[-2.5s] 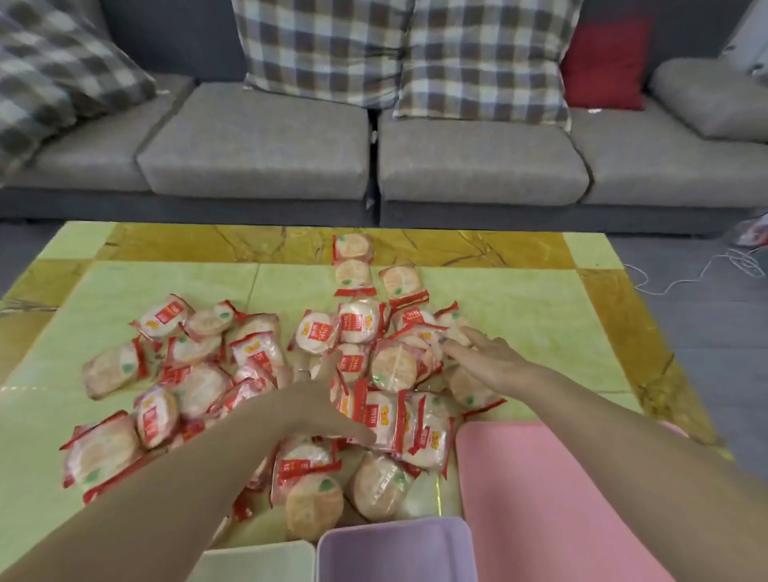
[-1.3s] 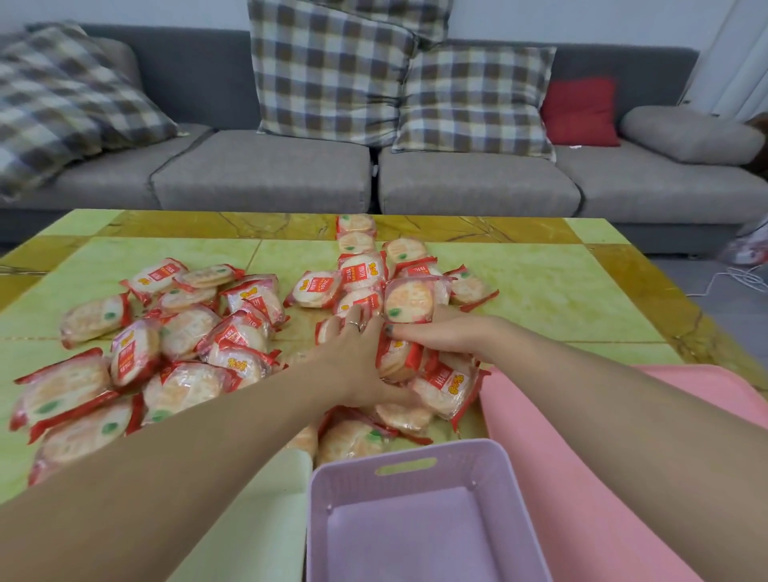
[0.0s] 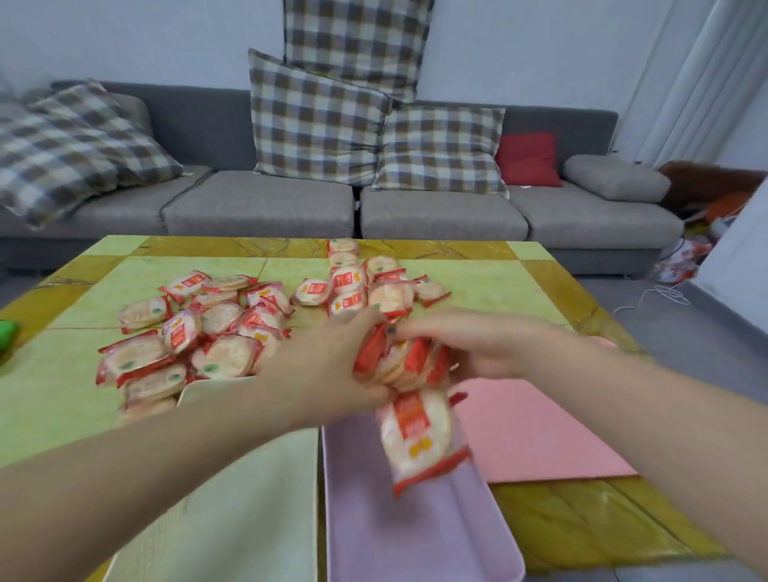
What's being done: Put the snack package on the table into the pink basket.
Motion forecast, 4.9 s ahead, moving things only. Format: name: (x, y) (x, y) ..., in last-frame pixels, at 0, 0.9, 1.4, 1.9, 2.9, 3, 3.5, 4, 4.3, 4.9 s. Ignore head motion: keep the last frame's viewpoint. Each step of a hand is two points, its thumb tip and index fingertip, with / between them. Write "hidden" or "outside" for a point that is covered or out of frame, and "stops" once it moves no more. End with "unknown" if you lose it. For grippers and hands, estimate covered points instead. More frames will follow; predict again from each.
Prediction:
first bunch of red-edged rice cracker packets: (410, 384) (403, 486) (403, 486) (403, 486) (403, 486) (403, 486) hidden hidden hidden hidden
second bunch of red-edged rice cracker packets: (386, 298) (386, 298) (384, 296) (382, 299) (406, 297) (413, 358) (411, 499) hidden hidden hidden
red-edged rice cracker packet: hidden hidden hidden hidden hidden hidden hidden (383, 444) (374, 434) (369, 398)
red-edged rice cracker packet: hidden hidden hidden hidden hidden hidden hidden (423, 426) (416, 428) (427, 382)
left hand: (398, 398)/(392, 327) (387, 332)/(349, 280) (405, 323)/(375, 277) (405, 323)/(376, 278) (447, 374)/(402, 256) (454, 452)/(407, 307) (399, 431)/(376, 407) (384, 449)/(382, 422) (365, 434)/(354, 410) (366, 388)/(362, 359)
right hand: (391, 341)/(384, 348) (405, 288)/(433, 274) (389, 274)/(401, 288) (374, 292)/(383, 288) (400, 290)/(382, 284) (405, 349)/(389, 337) (420, 427)/(442, 420) (408, 390)/(403, 372) (410, 415)/(397, 383) (439, 375)/(423, 346)

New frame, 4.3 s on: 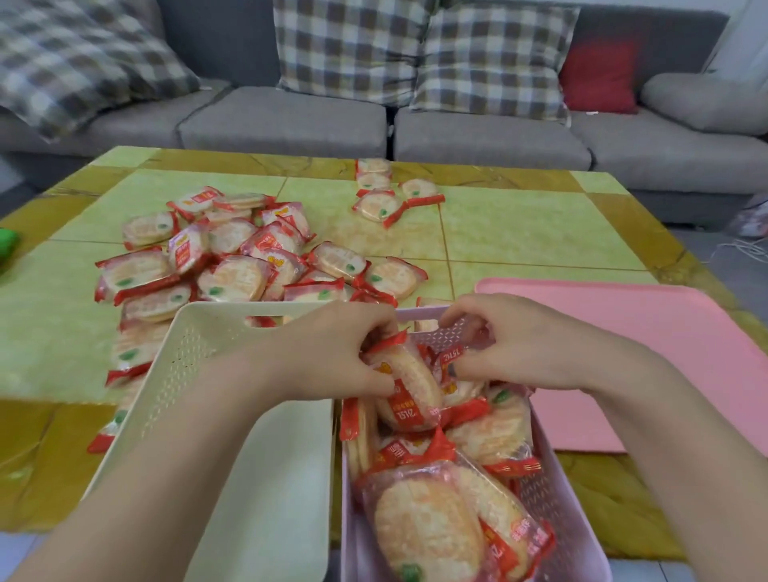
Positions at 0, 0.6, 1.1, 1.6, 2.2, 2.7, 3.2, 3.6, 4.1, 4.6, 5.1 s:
red-edged rice cracker packet: (406, 382) (402, 337) (413, 315) (413, 314) (501, 266) (486, 279) (486, 264) (452, 282) (440, 287) (443, 272) (456, 273)
red-edged rice cracker packet: (458, 378) (479, 322) (478, 306) (441, 335) (488, 304) (485, 327) (488, 315) (466, 334) (464, 328) (465, 321) (470, 324)
red-edged rice cracker packet: hidden (401, 387) (401, 387) (401, 387) (401, 387) (403, 373) (406, 358) (394, 349) (398, 353) hidden hidden
red-edged rice cracker packet: (494, 430) (494, 430) (494, 430) (494, 430) (494, 430) (494, 430) (494, 430) (494, 430) (494, 430) (439, 402) (434, 397)
left hand: (394, 380)/(382, 350) (399, 325)/(395, 287) (378, 293)/(405, 307) (426, 335)/(426, 300) (410, 334)/(438, 331) unknown
right hand: (453, 362)/(437, 321) (496, 315)/(479, 274) (506, 277)/(500, 253) (455, 322)/(432, 275) (492, 308)/(487, 255) (482, 321)/(479, 271) (489, 309)/(487, 249) (466, 328)/(462, 270) (469, 324)/(456, 277) (466, 319)/(467, 268) (474, 324)/(462, 270)

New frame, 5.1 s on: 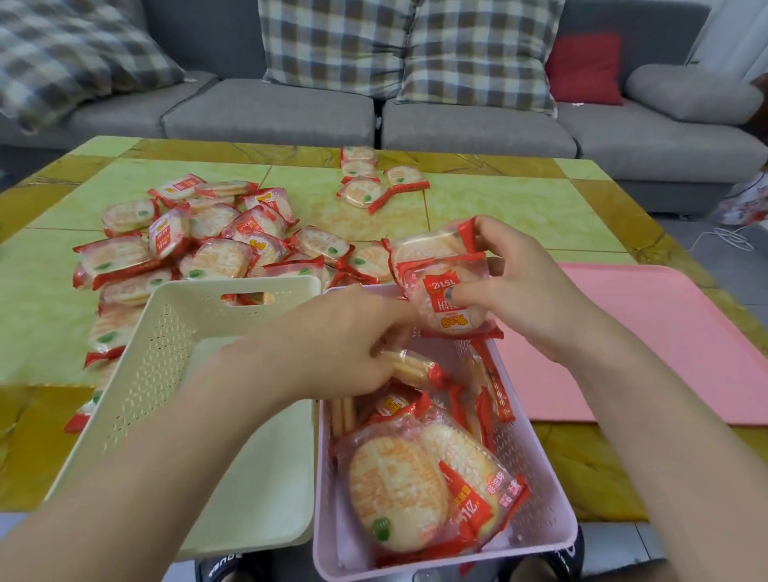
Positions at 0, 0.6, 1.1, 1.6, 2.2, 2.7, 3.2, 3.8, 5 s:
red-edged rice cracker packet: (432, 246) (428, 248) (456, 248) (450, 269) (424, 299) hidden hidden hidden hidden
red-edged rice cracker packet: (446, 296) (437, 303) (440, 304) (436, 310) (425, 329) (423, 324) (423, 320) (417, 325) (426, 326)
red-edged rice cracker packet: (412, 368) (394, 379) stops
left hand: (386, 354)/(393, 348) (413, 325)/(383, 308) (429, 297)/(407, 292) (423, 314)/(397, 287) (378, 320)/(376, 289) (376, 318)/(374, 289) (378, 320)/(378, 284) (374, 318)/(372, 287) (401, 332)/(402, 280)
right hand: (451, 296)/(439, 243) (442, 303)/(440, 252) (453, 273)/(473, 235) (444, 297)/(418, 257) (441, 321)/(414, 274) (438, 314)/(425, 275) (451, 302)/(421, 282) (441, 308)/(416, 290) (456, 305)/(439, 301)

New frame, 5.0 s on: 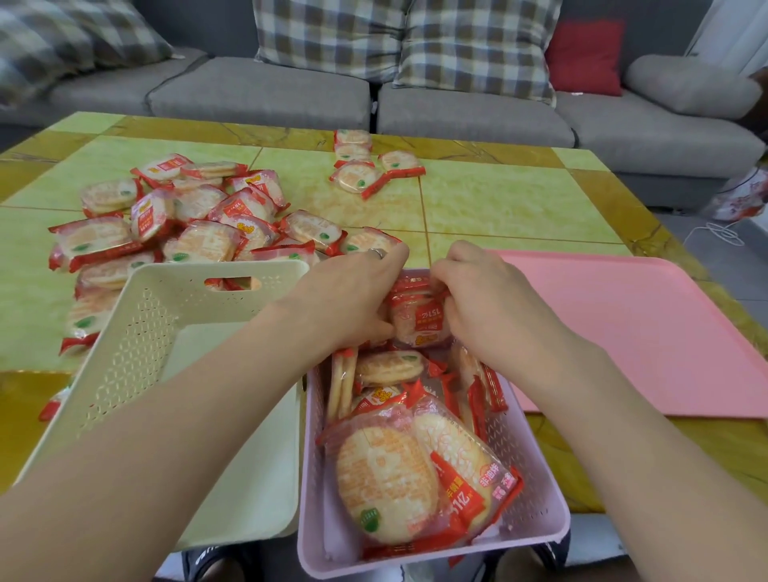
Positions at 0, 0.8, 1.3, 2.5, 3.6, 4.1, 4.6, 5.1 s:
red-edged rice cracker packet: (342, 383) (340, 384) (359, 328) (366, 335) hidden hidden hidden hidden
red-edged rice cracker packet: (392, 366) (383, 367) (426, 324) (423, 325) hidden hidden hidden hidden
red-edged rice cracker packet: (382, 397) (382, 397) (382, 397) (382, 397) (379, 378) (367, 364) (372, 367) (371, 369)
left hand: (394, 320)/(395, 267) (341, 370)/(360, 353) (370, 313)/(380, 287) (368, 329)/(367, 262) (369, 397)/(368, 373) (349, 362)/(367, 342) (377, 377)/(399, 323) (386, 375)/(380, 335)
right hand: (451, 293)/(434, 289) (385, 379)/(375, 359) (434, 304)/(398, 260) (435, 308)/(441, 298) (420, 396)/(411, 370) (415, 337)/(403, 282) (415, 348)/(399, 313) (434, 342)/(392, 333)

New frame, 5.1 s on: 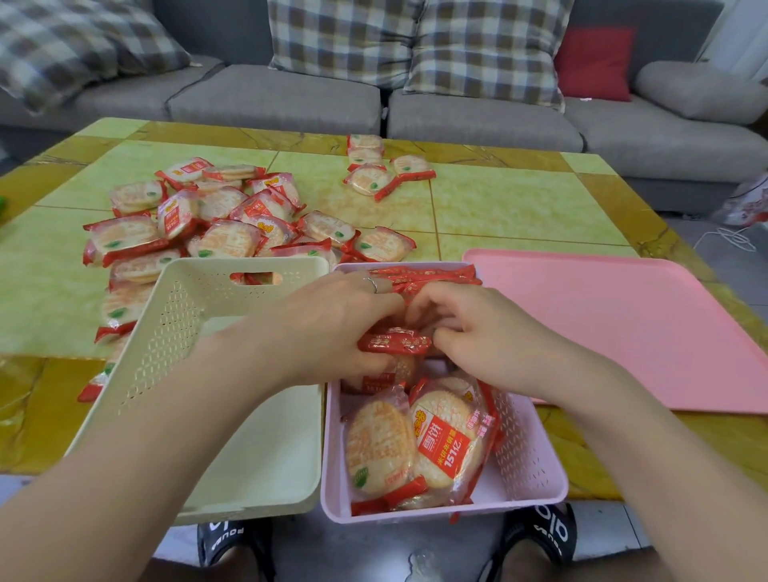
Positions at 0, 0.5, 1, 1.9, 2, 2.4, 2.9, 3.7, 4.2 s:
red-edged rice cracker packet: hidden (484, 369) (489, 366) (505, 404) (502, 407) (510, 410) (512, 415) (460, 360) (452, 359)
left hand: (400, 363)/(394, 326) (394, 347)/(395, 292) (388, 353)/(420, 320) (460, 383)/(462, 378) (446, 368)/(446, 364) (447, 385)/(467, 335) (474, 410)/(510, 377) (445, 359)/(446, 310) (433, 379)/(424, 304)
right hand: (445, 333)/(406, 324) (473, 334)/(468, 328) (472, 384)/(455, 357) (498, 342)/(475, 342) (494, 334)/(473, 337) (508, 331)/(480, 337) (522, 288)/(495, 283) (466, 351)/(451, 309) (463, 340)/(449, 314)

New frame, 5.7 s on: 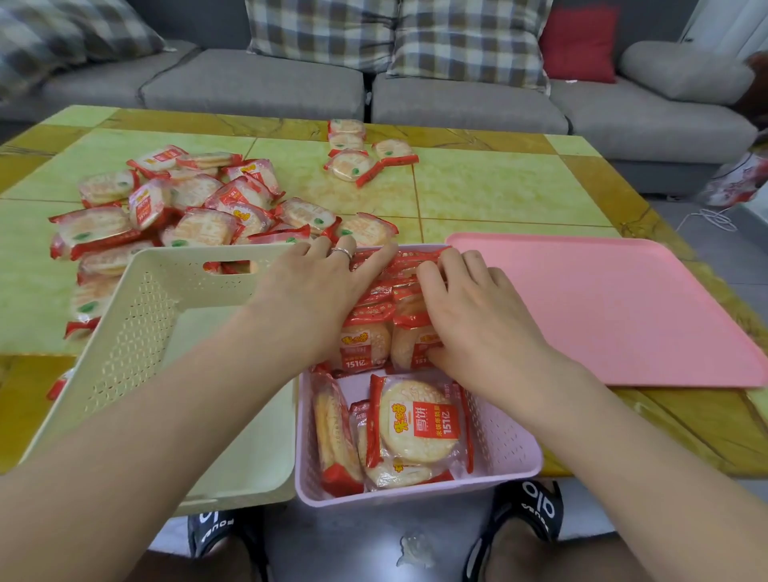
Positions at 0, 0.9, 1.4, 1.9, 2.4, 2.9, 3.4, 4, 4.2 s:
red-edged rice cracker packet: (335, 432) (335, 432) (344, 443) (352, 386) (355, 363) (364, 363) (359, 384) (335, 368) (331, 370)
red-edged rice cracker packet: (420, 420) (420, 420) (418, 429) (417, 430) (435, 428) (487, 336) (463, 357) (376, 380) (369, 376)
left hand: (349, 355)/(399, 229) (362, 347)/(376, 292) (352, 395)/(338, 377) (353, 339)/(348, 340) (375, 304)/(377, 311) (387, 345)/(370, 320) (373, 376)/(361, 336) (348, 352)/(348, 324) (345, 375)/(345, 337)
right hand: (452, 348)/(435, 293) (423, 344)/(421, 322) (422, 417)/(407, 383) (429, 446)/(420, 412) (424, 434)/(426, 382) (473, 347)/(470, 286) (468, 374)/(443, 313) (409, 381)/(357, 360) (396, 377)/(355, 339)

